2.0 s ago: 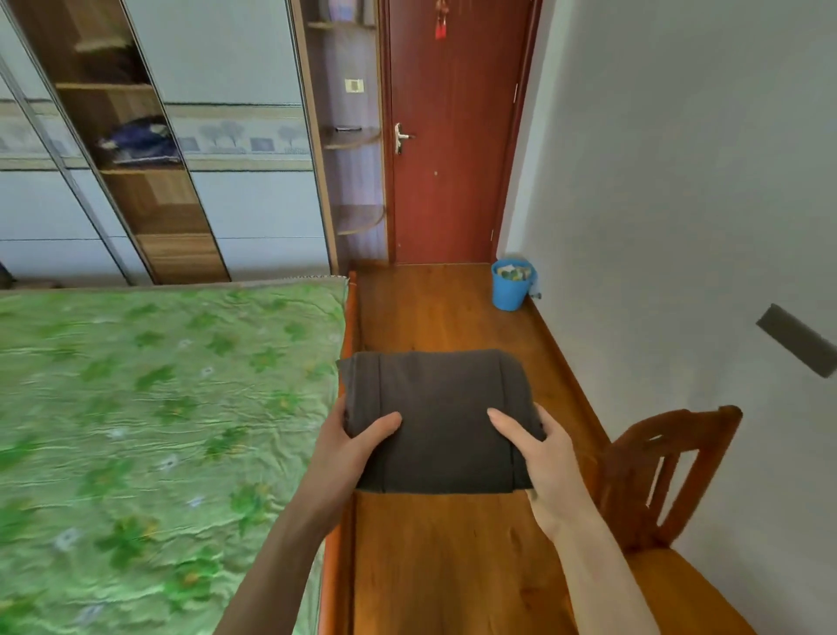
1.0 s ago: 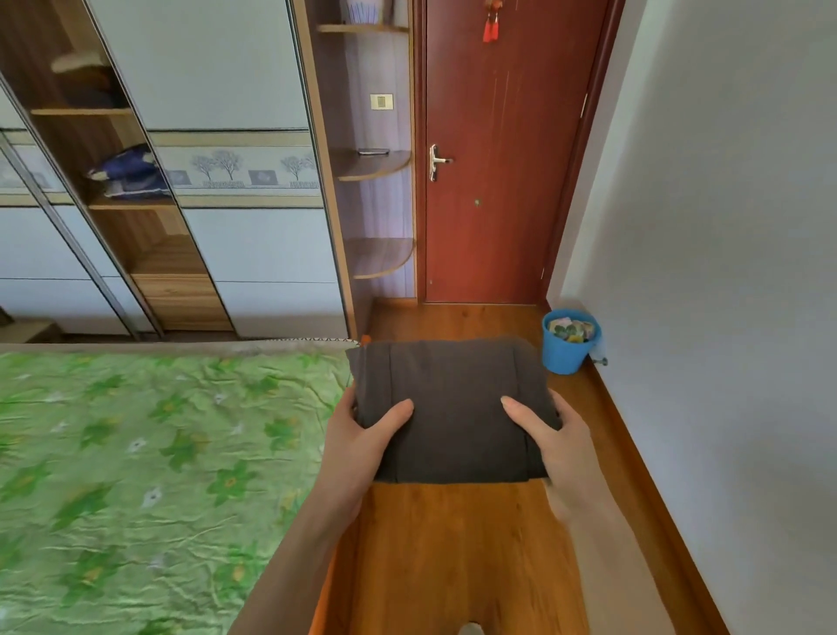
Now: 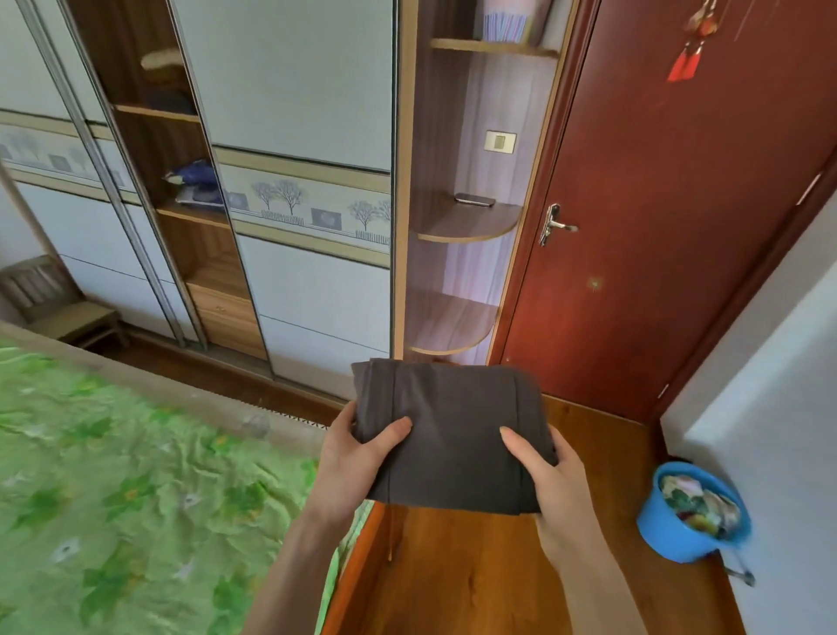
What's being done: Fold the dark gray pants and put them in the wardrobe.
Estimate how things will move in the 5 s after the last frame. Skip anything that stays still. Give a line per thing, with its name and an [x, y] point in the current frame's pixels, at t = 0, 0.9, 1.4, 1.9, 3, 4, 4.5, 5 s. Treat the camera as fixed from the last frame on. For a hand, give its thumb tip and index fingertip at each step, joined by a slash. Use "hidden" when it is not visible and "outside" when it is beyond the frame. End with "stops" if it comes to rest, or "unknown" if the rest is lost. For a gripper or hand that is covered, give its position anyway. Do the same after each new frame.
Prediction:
folded dark gray pants: [452, 436] [407, 276] [387, 242] [323, 234] [186, 205] [132, 164] [121, 148] [118, 136]
left hand: [411, 419]/[391, 398] [386, 253]/[372, 255] [378, 222]/[358, 230] [316, 221]/[294, 229] [168, 192]/[152, 195] [108, 147]/[96, 154] [91, 130]/[88, 134] [89, 118]/[87, 121]
right hand: [505, 431]/[522, 412] [434, 254]/[440, 255] [411, 223]/[413, 218] [343, 214]/[343, 207] [202, 183]/[202, 183] [144, 141]/[153, 142] [131, 130]/[142, 130] [127, 118]/[136, 116]

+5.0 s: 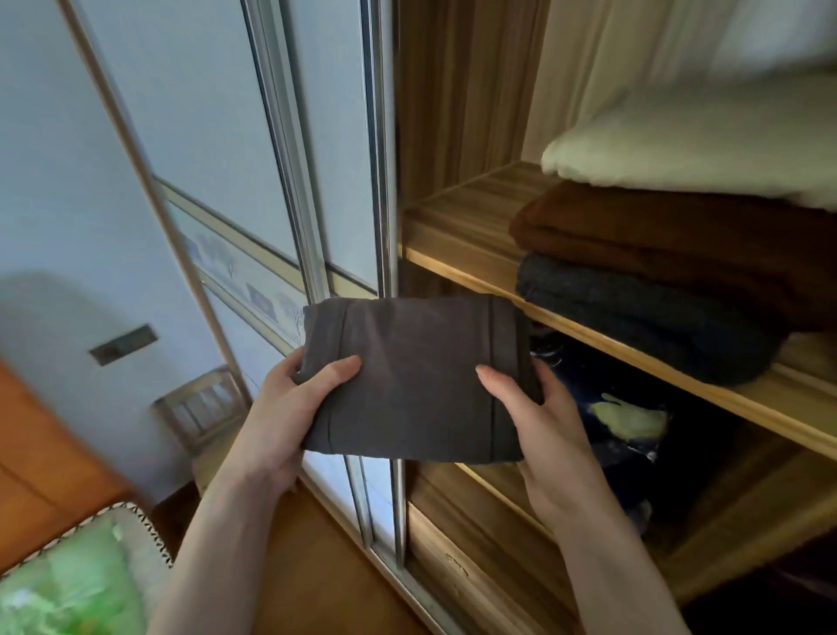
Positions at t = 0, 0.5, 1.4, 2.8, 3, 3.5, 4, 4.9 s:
folded dark gray pants: [416, 378] [444, 268] [761, 70] [727, 114] [709, 110] stops
white sliding wardrobe door: [337, 164] [337, 164] [337, 164] [337, 164] [337, 164] [337, 164] [405, 12] [476, 41]
left hand: [362, 359]/[349, 346] [361, 236]/[374, 232] [673, 2]/[626, 39] [643, 73]/[643, 54] [540, 56]/[562, 10] [313, 61]/outside [361, 105]/[348, 34] [434, 141]/[425, 65]
right hand: [480, 370]/[497, 341] [490, 243]/[529, 208] outside [801, 53]/outside [639, 51]/outside [322, 79]/outside [385, 96]/[372, 13] [485, 122]/[518, 21]

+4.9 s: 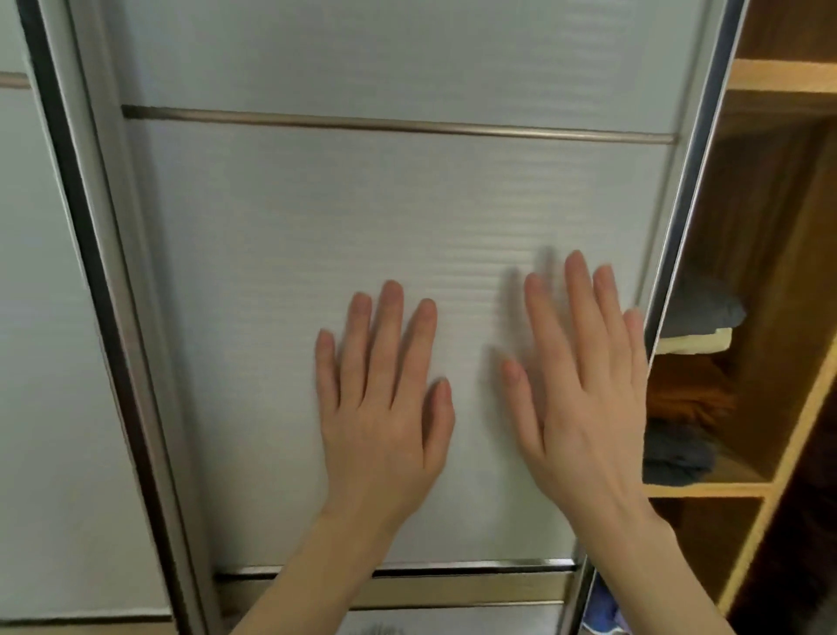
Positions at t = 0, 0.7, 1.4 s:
white sliding wardrobe door: [399, 262] [532, 283] [612, 288]
left hand: [428, 370]/[412, 302] [536, 376]/[523, 316] [623, 376]/[610, 316]
right hand: [516, 352]/[551, 277] [641, 352]/[678, 291] [716, 356]/[763, 297]

